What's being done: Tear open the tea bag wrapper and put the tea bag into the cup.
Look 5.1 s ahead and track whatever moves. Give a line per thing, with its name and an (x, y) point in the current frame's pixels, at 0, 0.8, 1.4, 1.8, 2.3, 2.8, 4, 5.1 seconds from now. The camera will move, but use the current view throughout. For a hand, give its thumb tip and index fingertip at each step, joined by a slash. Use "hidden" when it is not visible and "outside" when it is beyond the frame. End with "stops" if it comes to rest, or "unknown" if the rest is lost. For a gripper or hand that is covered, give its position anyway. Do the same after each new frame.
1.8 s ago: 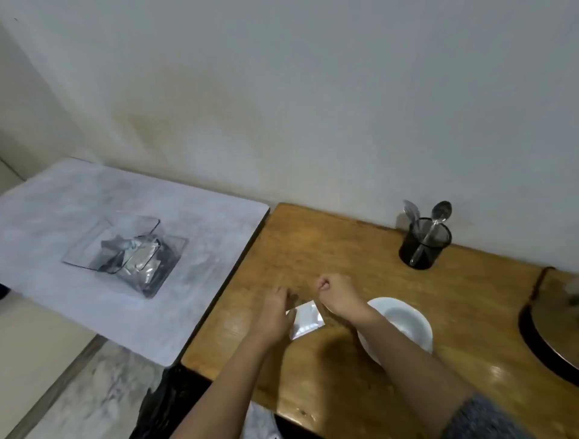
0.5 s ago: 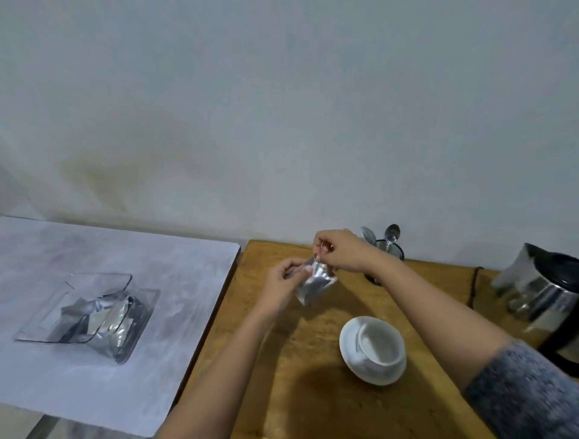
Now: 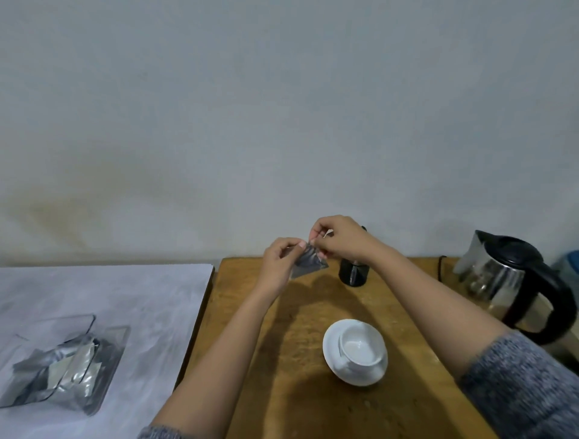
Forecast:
silver foil tea sachet: (308, 261) (312, 256) (271, 250) (243, 242) (227, 299) (272, 297) (377, 329) (363, 334)
narrow foil wrapper strip: hidden hidden (286, 250) (294, 301) (271, 378) (263, 368) stops
left hand: (302, 244)/(306, 245) (308, 238)/(312, 239) (268, 237)/(272, 243) (238, 224)/(243, 233) (220, 283)/(226, 285) (266, 280)/(272, 280) (374, 324)/(377, 317) (357, 329)/(358, 328)
right hand: (318, 241)/(312, 243) (317, 236)/(313, 240) (295, 258)/(290, 262) (297, 286)/(294, 291) (286, 367)/(279, 367) (269, 337)/(271, 330) (387, 321)/(389, 325) (370, 324)/(369, 328)

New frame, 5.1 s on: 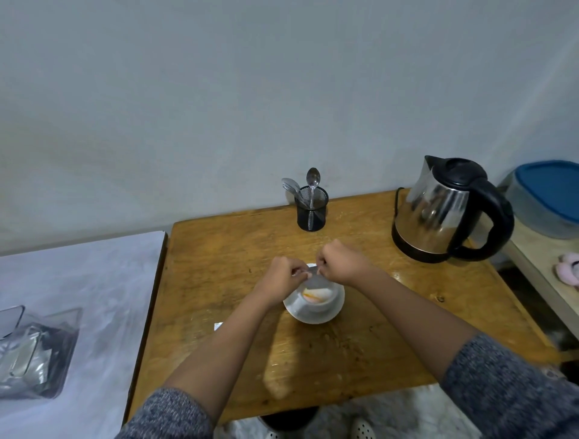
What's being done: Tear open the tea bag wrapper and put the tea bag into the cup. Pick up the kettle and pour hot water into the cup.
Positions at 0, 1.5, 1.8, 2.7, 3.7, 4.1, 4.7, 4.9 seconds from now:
silver foil tea sachet: (315, 278) (315, 277) (297, 266) (242, 334) (247, 337) (233, 335) stops
narrow foil wrapper strip: (218, 326) (218, 326) hidden hidden (218, 303) stops
steel electric kettle with black handle: (445, 210) (445, 210) (445, 210) (445, 210) (445, 210) (445, 210) (428, 210) (429, 210)
left hand: (309, 274)/(311, 273) (305, 266)/(306, 268) (281, 258)/(284, 267) (224, 325)/(227, 322) (239, 333)/(236, 318) (293, 292)/(298, 289) (307, 305)/(308, 297) (305, 303)/(309, 295)
right hand: (321, 267)/(321, 271) (322, 274)/(323, 277) (298, 266)/(310, 259) (238, 329)/(236, 310) (261, 326)/(248, 310) (452, 200)/(450, 187) (500, 198)/(472, 216) (500, 200)/(472, 216)

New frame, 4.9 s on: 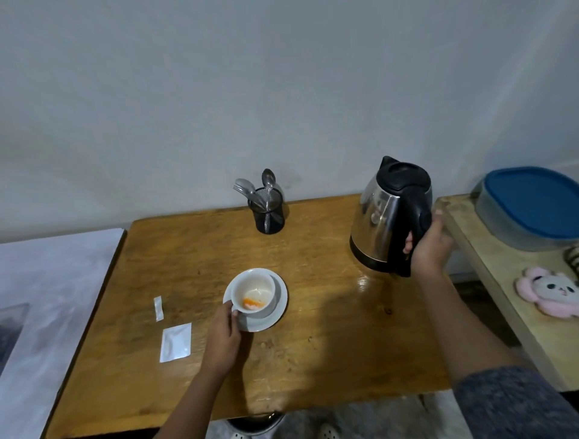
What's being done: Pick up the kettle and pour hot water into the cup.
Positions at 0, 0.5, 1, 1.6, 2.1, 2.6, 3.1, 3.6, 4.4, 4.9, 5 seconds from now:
steel electric kettle with black handle: (392, 215) (394, 188) (327, 241) (318, 271) (315, 266) (312, 263) (313, 261) (313, 261) (313, 264) (310, 261) (309, 259)
left hand: (238, 310)/(244, 302) (233, 305)/(240, 296) (230, 303)/(237, 295) stops
right hand: (438, 210)/(412, 226) (449, 174)/(416, 200) (314, 176)/(336, 222) (257, 213)/(282, 231) (251, 215)/(262, 228) (244, 214)/(255, 225) (247, 214)/(257, 223) (248, 217)/(260, 224) (246, 219)/(259, 221) (242, 217)/(253, 225) (241, 215)/(251, 224)

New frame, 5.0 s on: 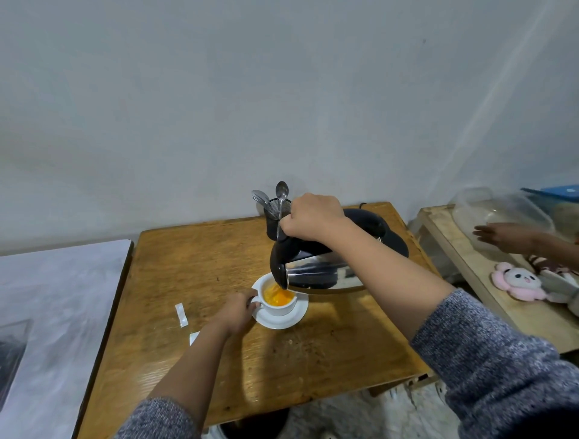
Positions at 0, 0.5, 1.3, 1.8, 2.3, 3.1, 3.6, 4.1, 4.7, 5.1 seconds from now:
steel electric kettle with black handle: (327, 261) (332, 261) (332, 263) (332, 262) (333, 260) (333, 259) (331, 260) (342, 266) (382, 223) (397, 217)
right hand: (288, 217)/(301, 223) (291, 215)/(301, 222) (291, 216)/(301, 222) (291, 216)/(302, 220) (291, 214)/(300, 218) (287, 214)/(299, 222) (284, 216)/(296, 222) (339, 205)/(352, 221) (452, 209)/(439, 220) (458, 215)/(443, 223)

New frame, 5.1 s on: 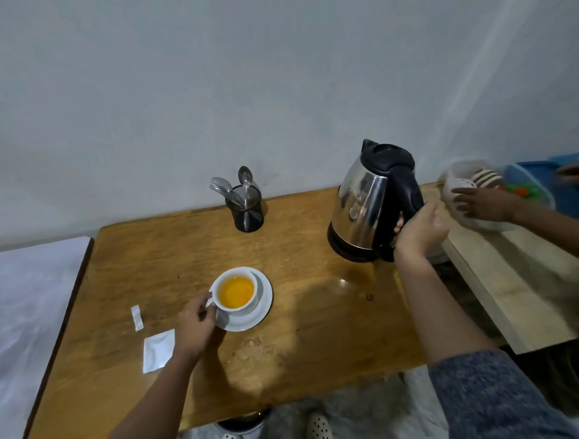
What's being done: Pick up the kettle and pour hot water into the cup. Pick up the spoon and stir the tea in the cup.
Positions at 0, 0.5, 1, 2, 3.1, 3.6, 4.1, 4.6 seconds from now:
metal spoon: (246, 191) (246, 191) (246, 191) (246, 191) (246, 190) (231, 151) (234, 220) (229, 278)
right hand: (430, 202)/(411, 212) (428, 209)/(411, 217) (427, 209)/(414, 219) (267, 208)/(259, 206) (245, 201)/(246, 200) (232, 159)/(231, 165) (253, 216)/(245, 219) (230, 269)/(228, 271)

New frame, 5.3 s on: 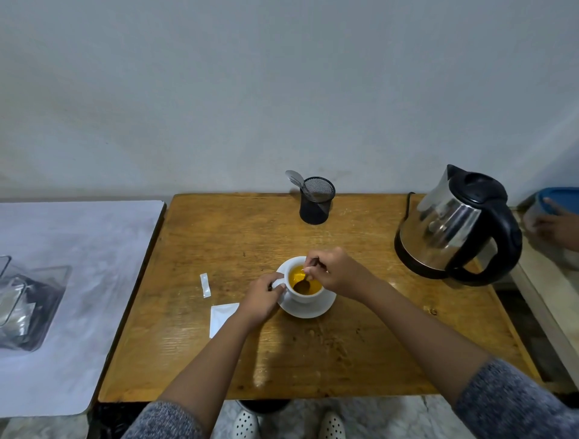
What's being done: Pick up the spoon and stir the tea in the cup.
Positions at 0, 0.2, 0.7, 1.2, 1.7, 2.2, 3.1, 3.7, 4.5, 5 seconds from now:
metal spoon: (308, 275) (306, 268) (306, 277) (316, 269) (307, 263) (305, 278) (305, 271) (319, 264) (344, 263) (367, 285)
right hand: (307, 267)/(308, 270) (304, 259)/(304, 264) (305, 268)/(308, 273) (313, 260)/(315, 265) (308, 255)/(309, 262) (304, 268)/(306, 275) (302, 262)/(304, 270) (321, 263)/(318, 264) (370, 260)/(367, 259) (374, 306)/(372, 302)

